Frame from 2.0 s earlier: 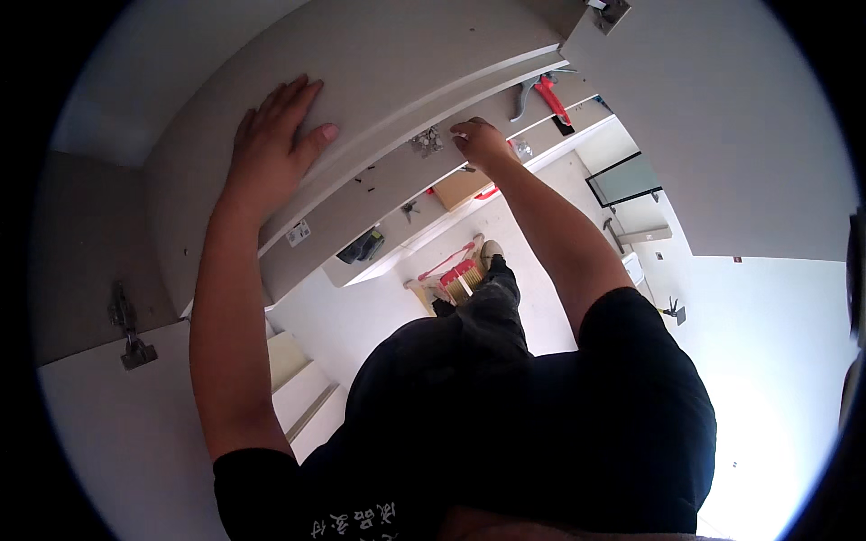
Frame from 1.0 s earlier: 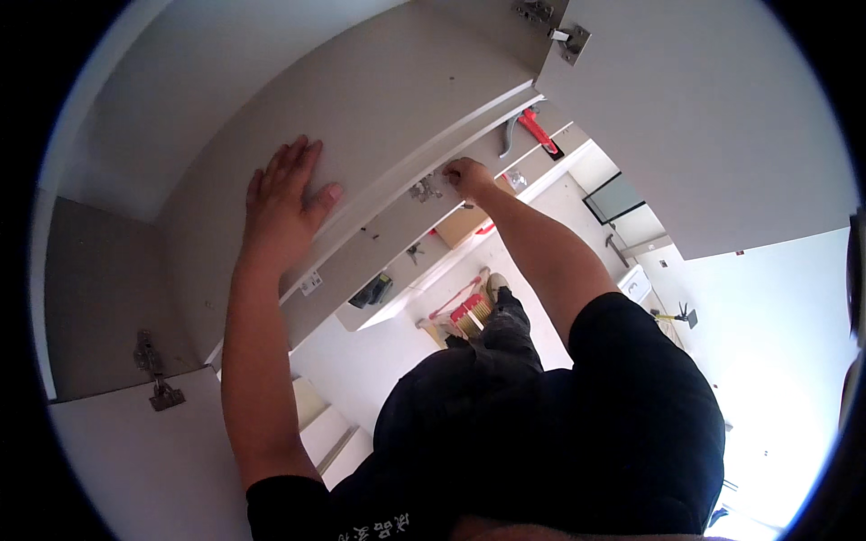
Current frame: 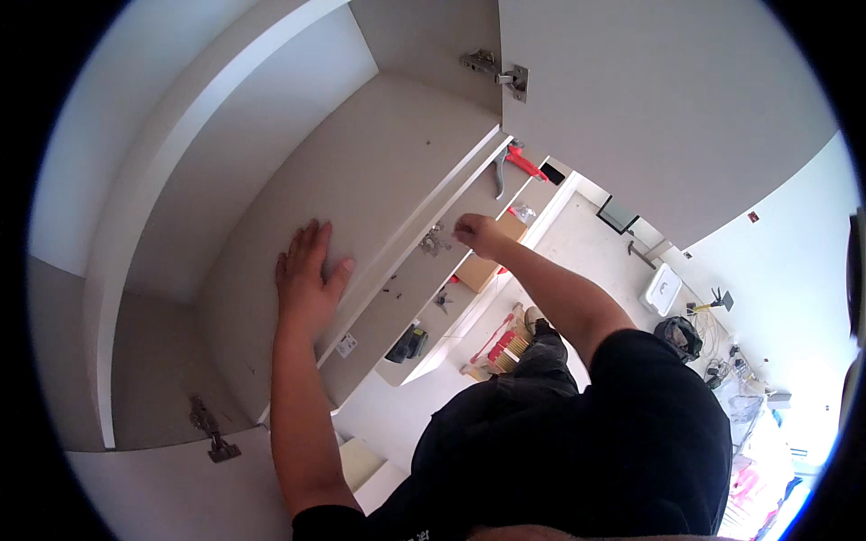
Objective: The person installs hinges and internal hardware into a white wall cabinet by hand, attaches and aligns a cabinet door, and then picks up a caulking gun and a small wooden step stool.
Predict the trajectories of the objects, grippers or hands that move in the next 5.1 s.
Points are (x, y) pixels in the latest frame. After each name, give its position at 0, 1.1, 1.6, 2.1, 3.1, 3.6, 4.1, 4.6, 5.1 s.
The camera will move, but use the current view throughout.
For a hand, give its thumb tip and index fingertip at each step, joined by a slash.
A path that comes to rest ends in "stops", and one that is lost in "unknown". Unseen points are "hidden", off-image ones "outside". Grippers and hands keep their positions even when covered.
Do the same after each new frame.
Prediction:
right hand: (458, 238)/(460, 233) (442, 137)/(434, 135) (452, 142)/(436, 139) (458, 141)/(433, 134) (461, 140)/(437, 135) (447, 132)/(440, 128) (501, 209)/(490, 190) (551, 361)/(553, 357) (494, 356)/(491, 350)

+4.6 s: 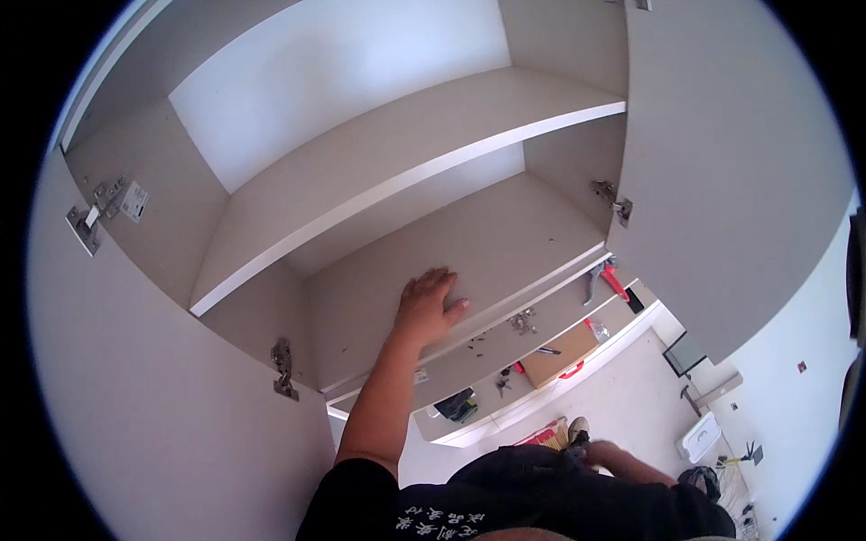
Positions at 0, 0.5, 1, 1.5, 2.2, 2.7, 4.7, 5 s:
white cabinet door: (731, 162) (731, 162) (731, 162) (731, 150) (744, 218) (603, 234) (483, 139) (483, 139)
left hand: (471, 300)/(460, 272) (465, 302)/(454, 276) (465, 304)/(455, 276) (462, 300)/(449, 274) (462, 298)/(451, 273) (463, 294)/(451, 270) (389, 296)/(364, 280) (400, 300)/(393, 287)
right hand: (580, 459)/(583, 458) (533, 439)/(533, 434) (590, 426)/(591, 421) (662, 342)/(661, 334) (649, 365)/(649, 361) (564, 417)/(552, 394) (701, 407)/(711, 403) (705, 395)/(715, 389)

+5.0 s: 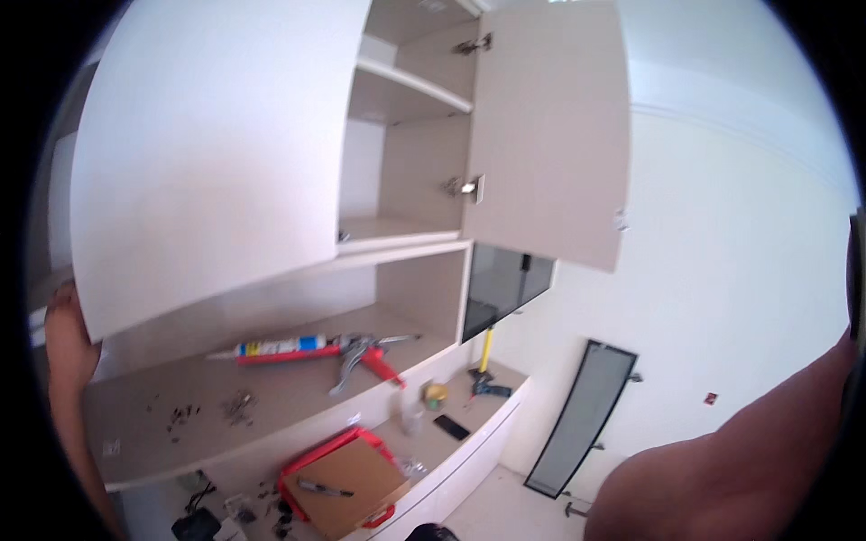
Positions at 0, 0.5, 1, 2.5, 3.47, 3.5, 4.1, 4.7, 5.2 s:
left hand: (83, 282)/(80, 254) (89, 298)/(82, 269) (92, 288)/(79, 255) outside outside outside outside stops
right hand: (584, 425)/(596, 395) (570, 428)/(577, 403) (482, 470)/(481, 454) outside outside outside outside outside outside

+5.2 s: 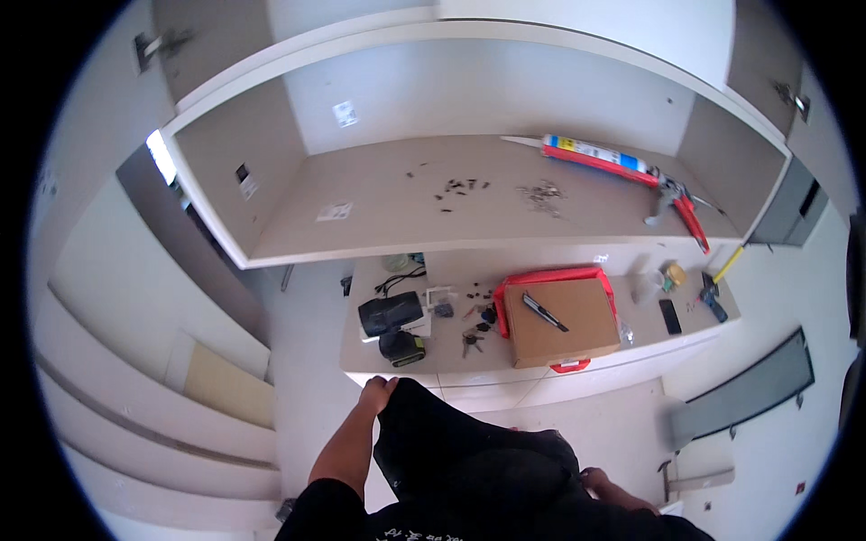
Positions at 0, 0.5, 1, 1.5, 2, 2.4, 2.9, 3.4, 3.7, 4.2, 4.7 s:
wooden step stool with red brackets: hidden (572, 406) (572, 406) (572, 406) (572, 406) (526, 477) (500, 493) (510, 496) (503, 512) (455, 536) (472, 532)
left hand: (396, 377)/(385, 388) (386, 375)/(374, 378) (493, 451)/(475, 437) (493, 469)/(463, 434) (497, 471)/(473, 434) (488, 449)/(477, 421) (468, 467)/(460, 463) (461, 469)/(450, 474) (432, 487)/(417, 492) (384, 517)/(380, 522) (384, 526)/(372, 522)
right hand: (574, 482)/(576, 479) (567, 472)/(567, 471) (597, 442)/(597, 445) (592, 438)/(591, 439) (582, 487)/(584, 484) (554, 462)/(565, 451) (588, 534)/(588, 530) (619, 510)/(616, 507) (631, 472)/(627, 471) (585, 533)/(582, 531) (600, 518)/(598, 516)

